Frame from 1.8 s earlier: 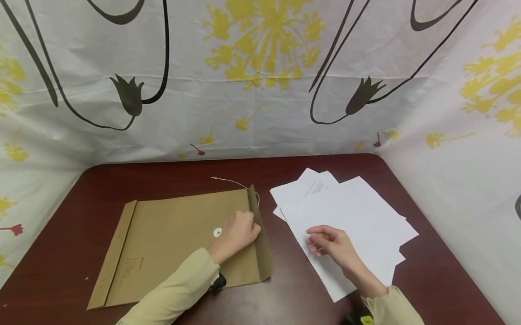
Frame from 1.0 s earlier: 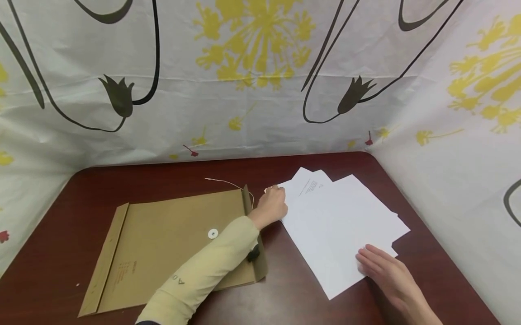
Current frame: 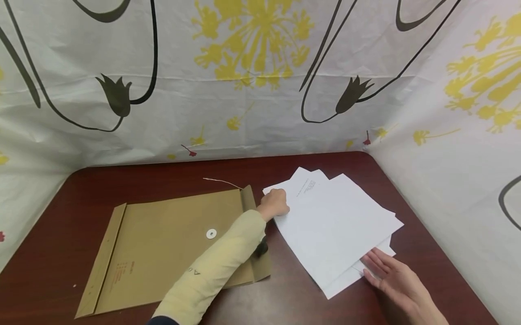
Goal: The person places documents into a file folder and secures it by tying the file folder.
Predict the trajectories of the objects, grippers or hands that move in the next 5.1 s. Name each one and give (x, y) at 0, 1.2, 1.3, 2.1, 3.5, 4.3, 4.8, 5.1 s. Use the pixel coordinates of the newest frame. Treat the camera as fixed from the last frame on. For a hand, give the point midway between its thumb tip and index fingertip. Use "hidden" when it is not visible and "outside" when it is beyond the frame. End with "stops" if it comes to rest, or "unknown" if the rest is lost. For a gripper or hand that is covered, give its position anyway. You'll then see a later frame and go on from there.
stapled printed document with creased corner: (336, 222) (325, 215) (321, 211) (291, 203) (303, 202) (310, 190) (320, 214) (301, 220)
left hand: (289, 206) (280, 200) (275, 200) (243, 206) (257, 195) (254, 200) (279, 228) (294, 209)
right hand: (380, 251) (357, 241) (354, 238) (337, 215) (343, 203) (363, 184) (338, 188) (313, 201)

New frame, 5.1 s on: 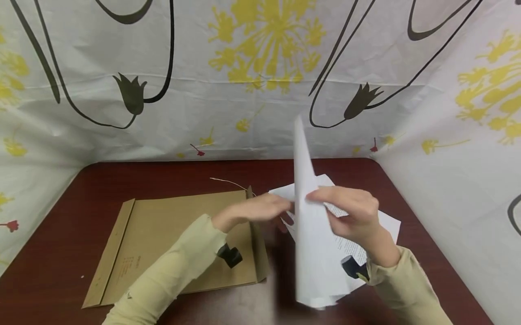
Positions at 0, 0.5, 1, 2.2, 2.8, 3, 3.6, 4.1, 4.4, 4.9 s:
stapled printed document with creased corner: (308, 221) (296, 219) (289, 217) (274, 212) (281, 212) (282, 213) (271, 198) (269, 189) (273, 192) (285, 191)
left hand: (300, 212) (287, 185) (271, 186) (242, 185) (243, 199) (244, 206) (235, 202) (236, 201) (243, 209) (235, 209)
right hand: (321, 202) (286, 219) (292, 194) (321, 209) (326, 198) (328, 195) (334, 204) (334, 224) (333, 219) (345, 207)

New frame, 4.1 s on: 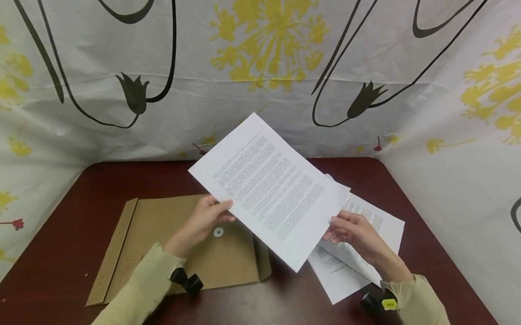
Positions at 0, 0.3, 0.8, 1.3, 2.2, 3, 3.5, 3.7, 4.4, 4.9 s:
stapled printed document with creased corner: (271, 189) (274, 191) (287, 190) (292, 198) (316, 200) (329, 204) (327, 204) (323, 202) (314, 210) (312, 222)
left hand: (238, 201) (244, 208) (237, 209) (237, 222) (253, 240) (254, 252) (250, 253) (252, 253) (249, 254) (248, 249)
right hand: (336, 224) (335, 219) (348, 207) (355, 203) (375, 198) (388, 196) (386, 195) (385, 192) (374, 191) (368, 204)

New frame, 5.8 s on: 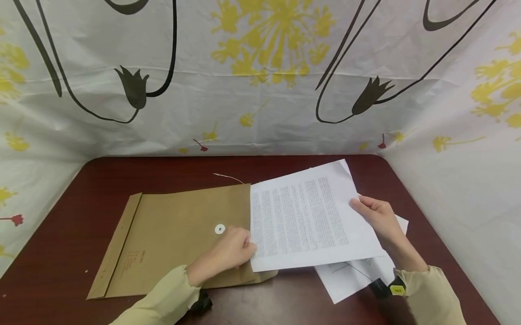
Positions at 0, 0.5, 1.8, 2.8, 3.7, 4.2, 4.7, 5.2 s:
stapled printed document with creased corner: (292, 220) (273, 223) (267, 225) (267, 226) (268, 227) (266, 228) stops
right hand: (354, 201) (333, 207) (318, 218) (297, 226) (289, 228) (282, 230) (282, 236) (273, 234)

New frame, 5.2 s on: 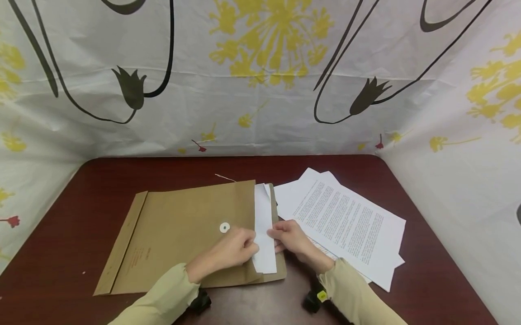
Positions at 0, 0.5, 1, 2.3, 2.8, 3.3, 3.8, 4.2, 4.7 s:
left hand: (252, 246) (254, 249) (255, 251) (264, 251) (272, 230) (281, 204) (285, 204) stops
right hand: (271, 234) (269, 231) (260, 236) (273, 234) (315, 235) (374, 243) (400, 259) (408, 261) (409, 263)

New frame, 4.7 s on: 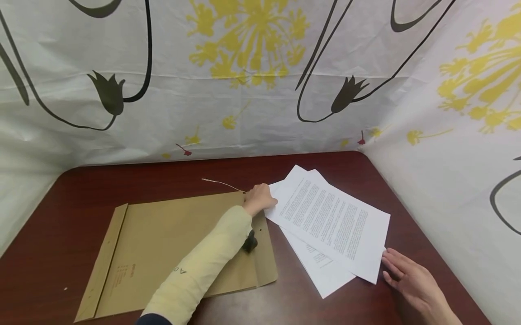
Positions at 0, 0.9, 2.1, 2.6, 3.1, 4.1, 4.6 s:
white printed document: (328, 218) (336, 215) (280, 216) (262, 231) (267, 227) (263, 222) (268, 209)
left hand: (275, 201) (281, 190) (228, 181) (219, 179) (228, 188) (224, 187) (220, 194)
right hand: (394, 253) (384, 258) (331, 261) (310, 276) (291, 282) (294, 285) (324, 241)

